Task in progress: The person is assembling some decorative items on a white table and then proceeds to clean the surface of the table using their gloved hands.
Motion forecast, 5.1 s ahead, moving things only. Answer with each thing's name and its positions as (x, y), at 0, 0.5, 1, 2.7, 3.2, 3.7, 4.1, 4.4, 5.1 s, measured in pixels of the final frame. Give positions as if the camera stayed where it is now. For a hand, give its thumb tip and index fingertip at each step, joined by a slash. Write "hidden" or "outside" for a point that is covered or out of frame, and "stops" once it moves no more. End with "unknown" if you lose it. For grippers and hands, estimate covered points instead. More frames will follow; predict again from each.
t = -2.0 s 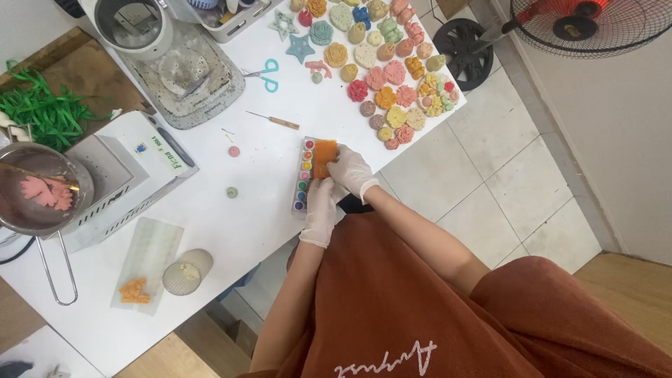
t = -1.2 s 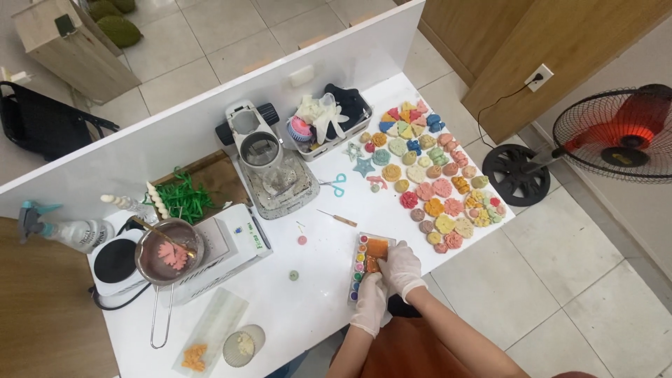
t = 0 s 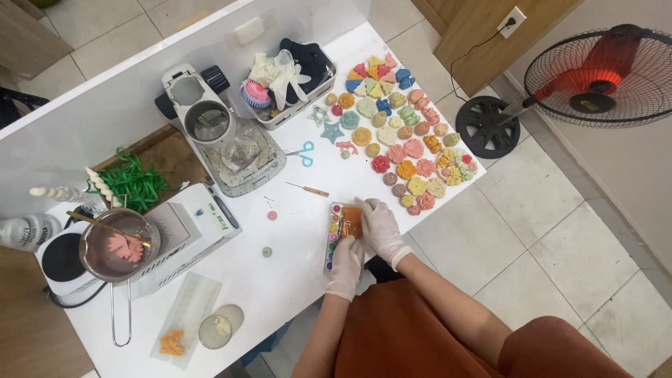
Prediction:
clear plastic supply box with dye bottles: (345, 237) (344, 233) (345, 237) (362, 41) (356, 50) stops
left hand: (351, 237)/(355, 235) (348, 241)/(352, 233) (295, 320)/(286, 304) unknown
right hand: (362, 219)/(355, 201) (365, 231)/(375, 226) (361, 233)/(363, 226) (366, 45)/(364, 49) (395, 55)/(392, 54) (326, 179)/(322, 175) (264, 209)/(267, 203) (261, 205)/(266, 205) (255, 220)/(261, 217)

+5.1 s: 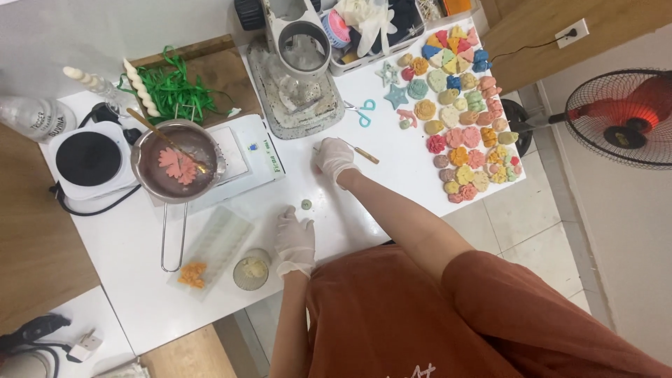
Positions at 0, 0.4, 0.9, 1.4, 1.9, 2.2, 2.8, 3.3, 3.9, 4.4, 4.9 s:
small pink wax ball: (321, 170) (321, 170) (314, 175) (360, 156) (377, 174) (382, 179) (383, 209) (385, 211) (375, 201) (352, 209) (331, 216)
short white candle wick: hidden hidden hidden (407, 155) (438, 157) (458, 168) (455, 172) (450, 199) (428, 163) hidden hidden
left hand: (311, 221)/(292, 210) (314, 218)/(297, 206) (324, 178)/(317, 173) (397, 169)/(383, 143) (436, 194)/(424, 169) (447, 199)/(435, 177) (460, 208)/(452, 178) (457, 198)/(457, 177) (436, 170)/(435, 153) (364, 183)/(359, 172) (382, 185)/(374, 178)
right hand: (316, 167)/(321, 164) (321, 163)/(322, 161) (389, 150)/(392, 151) (446, 159)/(457, 155) (504, 161)/(477, 149) (515, 170)/(497, 147) (494, 174)/(494, 171) (467, 196)/(497, 197) (442, 167)/(452, 160) (407, 150)/(409, 147) (381, 123)/(384, 112)

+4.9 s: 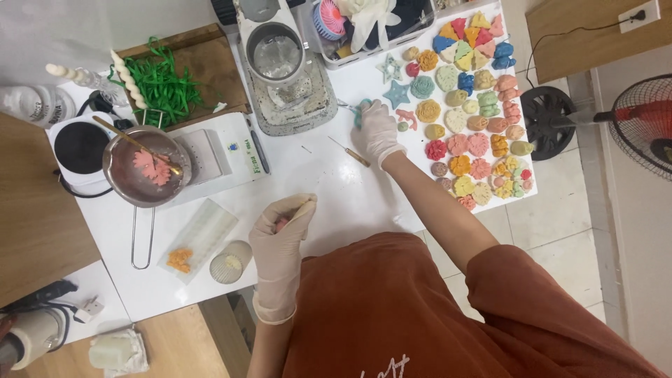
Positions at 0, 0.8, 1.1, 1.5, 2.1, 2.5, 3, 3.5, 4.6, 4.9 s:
small pink wax ball: (281, 223) (279, 227) (286, 227) (282, 232) (284, 238) (290, 242) (285, 240) (284, 243) hidden hidden
turquoise-handled scissors: (355, 110) (361, 159) (344, 200) (331, 225) (322, 220) (335, 220) (323, 229) (324, 225) stops
left hand: (310, 208)/(304, 199) (310, 203)/(301, 194) (316, 206)/(305, 189) (307, 209)/(299, 199) (310, 216)/(301, 200) (310, 226)/(310, 205) (311, 223)/(299, 204) stops
right hand: (360, 121)/(365, 109) (361, 169)/(360, 167) (347, 212)/(337, 212) (329, 247)/(334, 246) (319, 239)/(324, 237) (342, 220)/(335, 250) (319, 253)/(331, 244) (323, 248)/(335, 236) (321, 245)/(338, 236) (323, 240)/(339, 234)

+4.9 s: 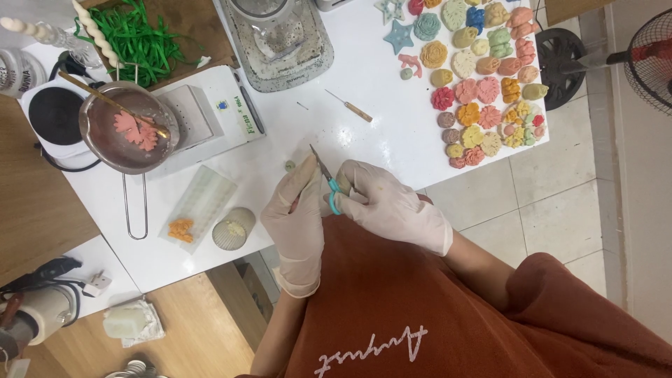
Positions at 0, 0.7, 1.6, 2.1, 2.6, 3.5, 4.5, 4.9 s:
small pink wax ball: hidden (288, 196) (288, 201) hidden hidden (296, 180) (308, 174) (314, 171)
turquoise-handled scissors: (331, 183) (347, 170) (352, 162) (367, 95) (360, 84) stops
short white candle wick: hidden hidden (303, 156) hidden hidden (321, 152) (326, 179) (328, 181)
left hand: (317, 178)/(310, 159) (310, 173)/(309, 154) (305, 178)/(303, 169) (296, 185)/(285, 165) (303, 186)/(292, 162) (290, 179)/(303, 150) (283, 169)/(317, 149) (305, 169)/(317, 151)
right hand: (333, 201)/(349, 194) (347, 193)/(358, 183) (358, 175)/(371, 158) (365, 101)/(381, 94) (326, 102)/(321, 111) (335, 159)/(325, 150) (344, 189)/(333, 173) (348, 185)/(363, 167)

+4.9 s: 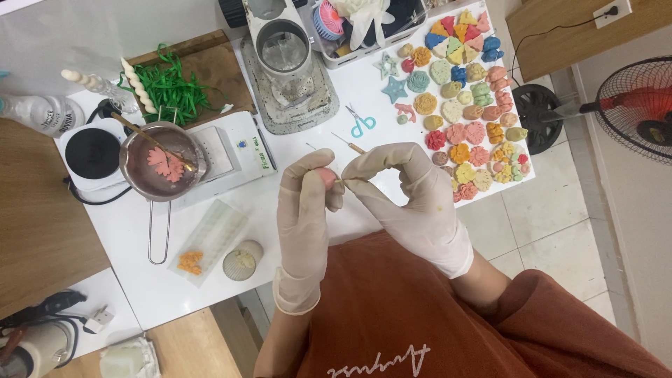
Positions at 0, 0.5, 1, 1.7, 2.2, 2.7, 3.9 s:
small pink wax ball: (326, 177) (326, 175) (329, 173) (326, 171) (324, 168) (364, 177) (432, 121)
left hand: (318, 175)/(327, 161) (319, 175)/(328, 160) (326, 174)/(330, 156) (327, 172)/(329, 155) (311, 165)/(335, 152) (346, 176)/(359, 181) (362, 185)/(369, 186)
right hand: (356, 186)/(369, 166) (353, 180)/(371, 162) (353, 175)/(379, 164) (349, 173)/(385, 164) (353, 182)/(362, 142) (366, 194)/(366, 164) (427, 126)/(427, 116)

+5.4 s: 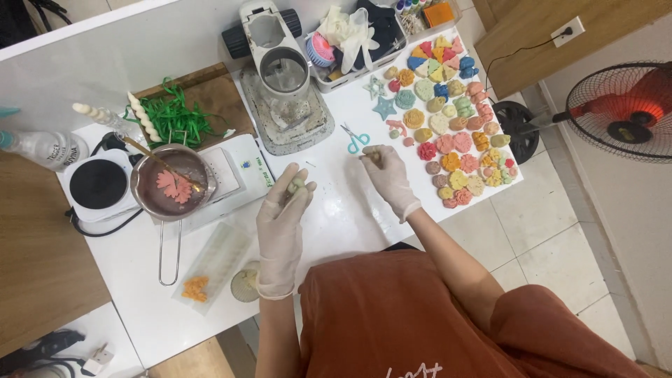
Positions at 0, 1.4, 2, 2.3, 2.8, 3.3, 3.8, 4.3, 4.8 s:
small green wax ball: (296, 185) (384, 175) (387, 177) (388, 177) (386, 180) (384, 180) (385, 180) (369, 174) (223, 233)
wooden-handled awl: (370, 156) (507, 216) (491, 220) (485, 223) (475, 219) (463, 221) (455, 224) (428, 195) (279, 228)
left hand: (303, 194)/(295, 169) (370, 178)/(378, 156) (372, 180)/(384, 157) (376, 179)/(385, 158) (373, 176)/(384, 159) (375, 177)/(384, 162) (377, 178)/(384, 163) (358, 171)/(368, 159) (196, 235)/(212, 225)
right hand: (366, 160)/(368, 152) (530, 222)/(484, 191) (506, 222)/(457, 206) (497, 223)/(453, 205) (479, 214)/(435, 209) (455, 215)/(433, 201) (438, 217)/(426, 203) (405, 192)/(402, 186) (271, 246)/(261, 230)

